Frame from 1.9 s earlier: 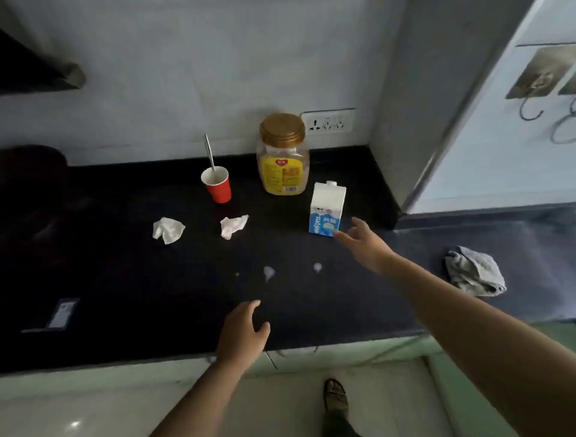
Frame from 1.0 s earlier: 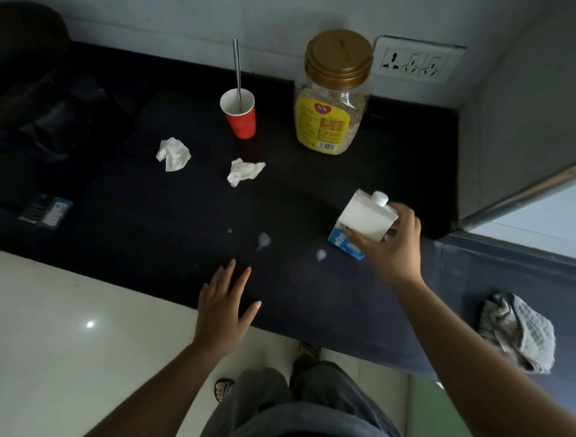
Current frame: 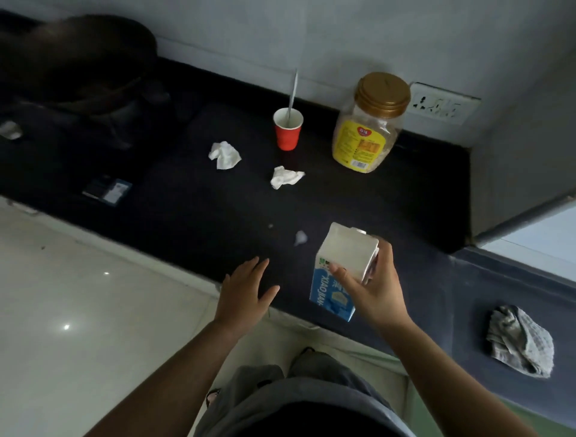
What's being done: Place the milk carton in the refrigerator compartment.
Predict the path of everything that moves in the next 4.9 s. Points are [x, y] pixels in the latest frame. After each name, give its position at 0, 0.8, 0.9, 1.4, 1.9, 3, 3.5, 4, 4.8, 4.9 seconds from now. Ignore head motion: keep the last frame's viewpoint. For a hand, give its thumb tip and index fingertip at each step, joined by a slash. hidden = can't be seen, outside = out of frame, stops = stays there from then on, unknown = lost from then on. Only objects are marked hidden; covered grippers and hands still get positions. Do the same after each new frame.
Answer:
blue and white milk carton: [342, 271] outside outside outside hidden hidden hidden hidden hidden hidden
left hand: [276, 284]/[265, 257] outside outside outside unknown
right hand: [331, 268]/[363, 239] outside outside outside unknown

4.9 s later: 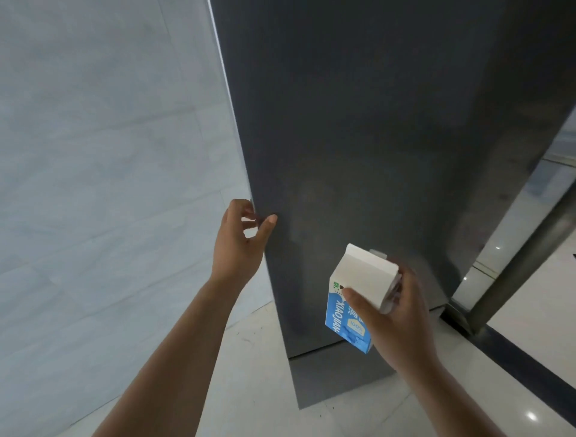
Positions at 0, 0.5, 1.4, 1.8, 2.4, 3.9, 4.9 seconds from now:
blue and white milk carton: [361, 296] [350, 318] outside outside outside [285, 120] [280, 129]
dark gray upper refrigerator door: [373, 162] [370, 177] [422, 244] outside outside hidden hidden
left hand: [273, 215]/[258, 211] [283, 230]/[264, 230] [334, 338]/[330, 294] [521, 390]/[517, 324] outside [260, 119]/[229, 83] [266, 128]/[230, 87]
right hand: [344, 295]/[375, 262] [329, 318]/[369, 285] outside/[446, 418] outside outside [276, 107]/[291, 89] [279, 131]/[288, 99]

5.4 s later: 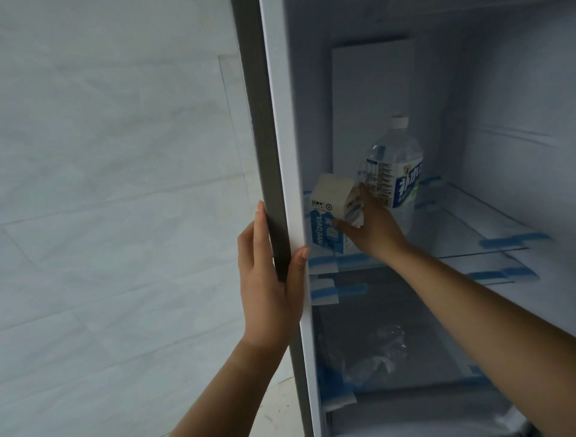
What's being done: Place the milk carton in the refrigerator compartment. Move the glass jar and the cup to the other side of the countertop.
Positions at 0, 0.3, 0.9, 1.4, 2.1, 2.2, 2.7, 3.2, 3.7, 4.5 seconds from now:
dark gray upper refrigerator door: hidden hidden outside outside hidden hidden hidden outside [476, 284] [423, 365]
left hand: [307, 245]/[265, 202] [308, 260]/[268, 204] outside/[357, 390] unknown
right hand: [332, 219]/[358, 182] [358, 240]/[367, 221] outside unknown

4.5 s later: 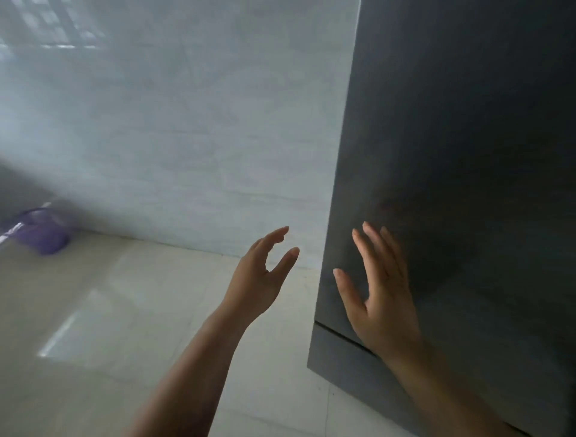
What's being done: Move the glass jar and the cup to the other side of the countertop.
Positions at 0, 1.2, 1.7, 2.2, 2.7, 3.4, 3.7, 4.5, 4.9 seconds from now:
left hand: [295, 249]/[290, 226] outside outside unknown
right hand: [336, 266]/[352, 232] outside outside unknown

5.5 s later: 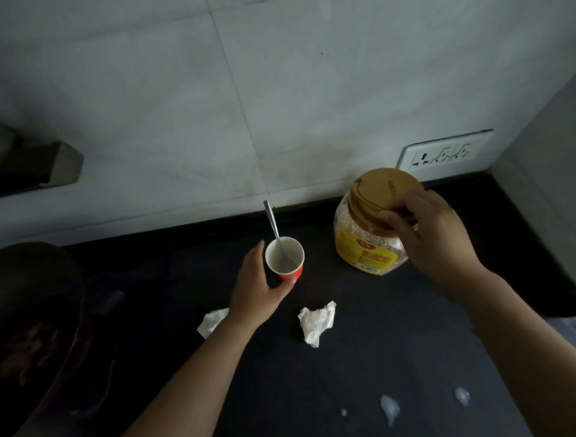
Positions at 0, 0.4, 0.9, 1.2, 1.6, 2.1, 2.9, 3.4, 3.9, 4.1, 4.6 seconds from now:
oat jar with gold lid and yellow label: [375, 223] [375, 223] [379, 251] [391, 340] outside outside outside hidden outside outside outside
red paper cup: [285, 259] [290, 257] [274, 278] [268, 357] outside outside hidden hidden outside outside outside
metal spoon: [275, 230] [280, 230] [251, 242] [236, 315] outside outside hidden hidden outside outside outside
left hand: [296, 278]/[263, 241] [309, 271]/[289, 238] [294, 293]/[270, 254] [291, 390]/[264, 357] outside outside unknown
right hand: [384, 213]/[390, 215] [373, 218]/[385, 216] [399, 212]/[391, 204] [425, 327]/[415, 321] outside unknown

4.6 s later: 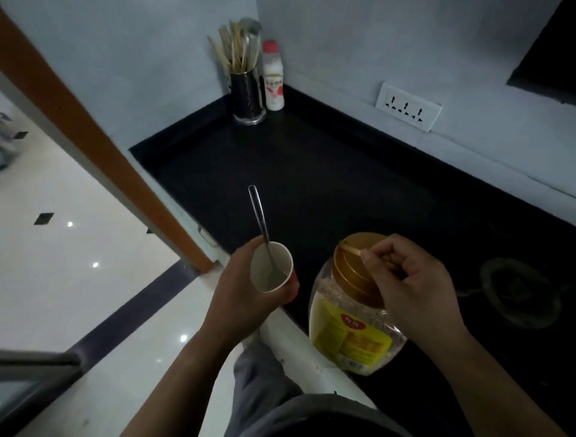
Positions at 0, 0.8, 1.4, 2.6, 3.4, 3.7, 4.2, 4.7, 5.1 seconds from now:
oat jar with gold lid and yellow label: [356, 307] [288, 144] [278, 91] [311, 88] [320, 85] stops
red paper cup: [274, 268] [233, 131] [233, 97] [282, 103] [287, 109] [271, 94] [267, 95] [296, 101] [291, 98]
metal spoon: [264, 229] [238, 104] [243, 78] [290, 81] [297, 94] [281, 81] [277, 60] [303, 72] [303, 75]
left hand: [299, 287]/[275, 237] [247, 148]/[244, 126] [235, 107]/[246, 88] [285, 110]/[288, 97] [287, 118]/[294, 103] [270, 106]/[281, 84] [265, 108]/[280, 81] [296, 111]/[302, 90] [288, 110]/[292, 82]
right hand: [365, 252]/[367, 264] [299, 109]/[301, 116] [276, 64]/[285, 70] [309, 71]/[317, 75] [313, 78]/[324, 71] [287, 55]/[303, 52] [292, 51]/[289, 49] [315, 64]/[314, 58] [315, 66]/[315, 61]

